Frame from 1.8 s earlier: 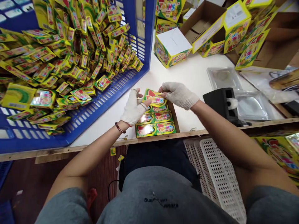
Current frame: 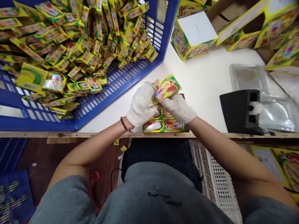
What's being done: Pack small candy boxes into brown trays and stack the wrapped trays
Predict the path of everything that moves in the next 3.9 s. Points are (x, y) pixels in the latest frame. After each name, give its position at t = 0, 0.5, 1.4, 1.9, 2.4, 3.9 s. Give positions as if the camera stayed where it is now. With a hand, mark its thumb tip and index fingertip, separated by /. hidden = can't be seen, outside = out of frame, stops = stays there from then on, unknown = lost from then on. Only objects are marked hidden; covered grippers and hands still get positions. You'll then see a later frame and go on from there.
small yellow candy box: (167, 88) (155, 127) (147, 128) stops
small yellow candy box: (93, 85) (94, 86) (154, 103) (150, 114) (146, 114) (146, 114)
small yellow candy box: hidden hidden hidden (93, 86) (130, 82) (148, 102)
left hand: (159, 103)/(157, 82) (92, 81)/(93, 94) (116, 96)/(114, 90) (95, 94)/(92, 88) (133, 92)/(124, 86) (139, 100)/(138, 103)
right hand: (156, 98)/(155, 91) (159, 120)/(158, 123) (158, 105)/(155, 102) (152, 111)/(151, 108) (142, 101)/(140, 96) (145, 117)/(144, 106)

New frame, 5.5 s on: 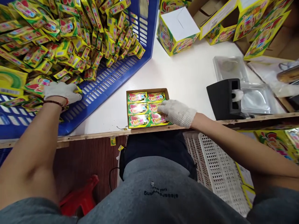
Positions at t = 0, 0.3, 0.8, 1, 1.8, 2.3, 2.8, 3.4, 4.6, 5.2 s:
small yellow candy box: (75, 89) (77, 88) (140, 95) (141, 94) (153, 109) stops
small yellow candy box: hidden hidden hidden hidden hidden (104, 79) (150, 89) (151, 95) (153, 98) (153, 98)
left hand: (94, 93)/(79, 92) (93, 85)/(79, 82) (143, 107)/(135, 82) (146, 97)/(144, 93) (72, 76)/(65, 76) (96, 76)/(94, 75) (138, 88)/(141, 82) (146, 99)/(149, 91) (72, 95)/(63, 85) (94, 104)/(87, 97)
right hand: (161, 115)/(159, 115) (161, 118)/(158, 116) (147, 86)/(138, 85) (148, 100)/(142, 87) (155, 107)/(156, 108) (146, 89)/(141, 83) (151, 75)/(148, 84) (153, 94)/(151, 90) (153, 109)/(150, 99) (152, 106)/(150, 101)

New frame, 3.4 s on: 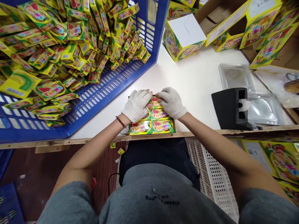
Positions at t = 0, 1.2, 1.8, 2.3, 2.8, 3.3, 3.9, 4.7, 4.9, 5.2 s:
small yellow candy box: hidden hidden (91, 99) (141, 121) (139, 130) (142, 126) (137, 126) (140, 132) (143, 129) (146, 128)
small yellow candy box: hidden hidden hidden hidden hidden (78, 108) (112, 103) (144, 93) (155, 89) (141, 109)
left hand: (151, 105)/(153, 97) (76, 97)/(67, 87) (97, 106)/(90, 99) (138, 125)/(144, 109) (75, 117)/(68, 109) (75, 106)/(74, 104) (105, 106)/(103, 99) (138, 111)/(140, 105) (146, 132)/(146, 121) (142, 133)/(147, 124)
right hand: (158, 99)/(155, 95) (157, 115)/(154, 104) (156, 111)/(154, 106) (144, 113)/(140, 103) (142, 121)/(138, 122) (149, 115)/(145, 117) (138, 131)/(133, 122) (148, 97)/(143, 90) (156, 87)/(152, 84) (140, 106)/(140, 107)

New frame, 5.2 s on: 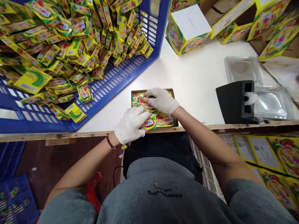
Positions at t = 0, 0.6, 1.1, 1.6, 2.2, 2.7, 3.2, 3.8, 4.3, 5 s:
small yellow candy box: (149, 122) (149, 122) (149, 124) (149, 122) (142, 121) (133, 126) stops
small yellow candy box: (143, 103) (137, 111) stops
small yellow candy box: (85, 93) (85, 93) (85, 93) (85, 93) (85, 93) (85, 93) (97, 84) (138, 97) (135, 99) (135, 98)
small yellow candy box: (75, 113) (75, 113) (75, 113) (75, 113) (75, 113) (75, 113) (75, 113) (75, 113) (75, 113) (102, 103)
left hand: (144, 127)/(149, 118) (146, 125)/(146, 123) (143, 119)/(142, 118) (139, 117)/(143, 111) (146, 130)/(143, 107) (129, 116)/(122, 102) (111, 98)/(96, 84) (123, 102)/(122, 92) (136, 104)/(132, 94) (101, 105)/(100, 105)
right hand: (142, 101)/(142, 102) (153, 127)/(149, 120) (153, 118)/(153, 115) (153, 116)/(157, 115) (155, 110)/(154, 105) (141, 119)/(137, 109) (142, 110)/(139, 101) (140, 92)/(138, 93) (139, 100)/(133, 94) (135, 106)/(126, 88)

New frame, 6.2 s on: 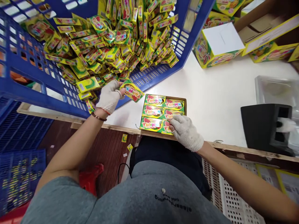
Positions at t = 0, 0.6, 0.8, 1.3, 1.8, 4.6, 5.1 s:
small yellow candy box: (132, 91) (171, 117) (173, 110) (170, 114) (176, 112) stops
small yellow candy box: hidden (112, 95) (112, 95) (113, 96) (179, 90) (176, 96) (176, 96)
left hand: (127, 87)/(123, 86) (173, 97)/(175, 100) (147, 95)/(147, 88) (122, 99)/(116, 96) (175, 100)/(179, 80) (173, 110)/(175, 97) (174, 111)/(175, 98)
right hand: (169, 126)/(166, 123) (167, 117)/(161, 100) (173, 112)/(165, 101) (168, 117)/(166, 107) (171, 91)/(171, 82) unknown

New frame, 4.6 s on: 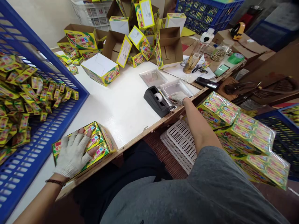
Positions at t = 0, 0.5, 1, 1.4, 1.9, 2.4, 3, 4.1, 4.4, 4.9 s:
clear plastic lid: hidden hidden hidden (66, 145) (84, 152) (85, 153) (83, 153) (80, 150) (84, 152) (85, 153)
strip of clear tape: hidden hidden hidden hidden hidden hidden hidden (174, 111) (154, 125) (105, 137)
left hand: (93, 146)/(92, 132) (94, 146)/(92, 132) (89, 147)/(86, 132) (26, 162)/(28, 134) (101, 138)/(102, 128) (104, 141)/(104, 128) (106, 142)/(103, 127) (104, 137)/(101, 125) (106, 142)/(103, 126) (106, 140)/(104, 128)

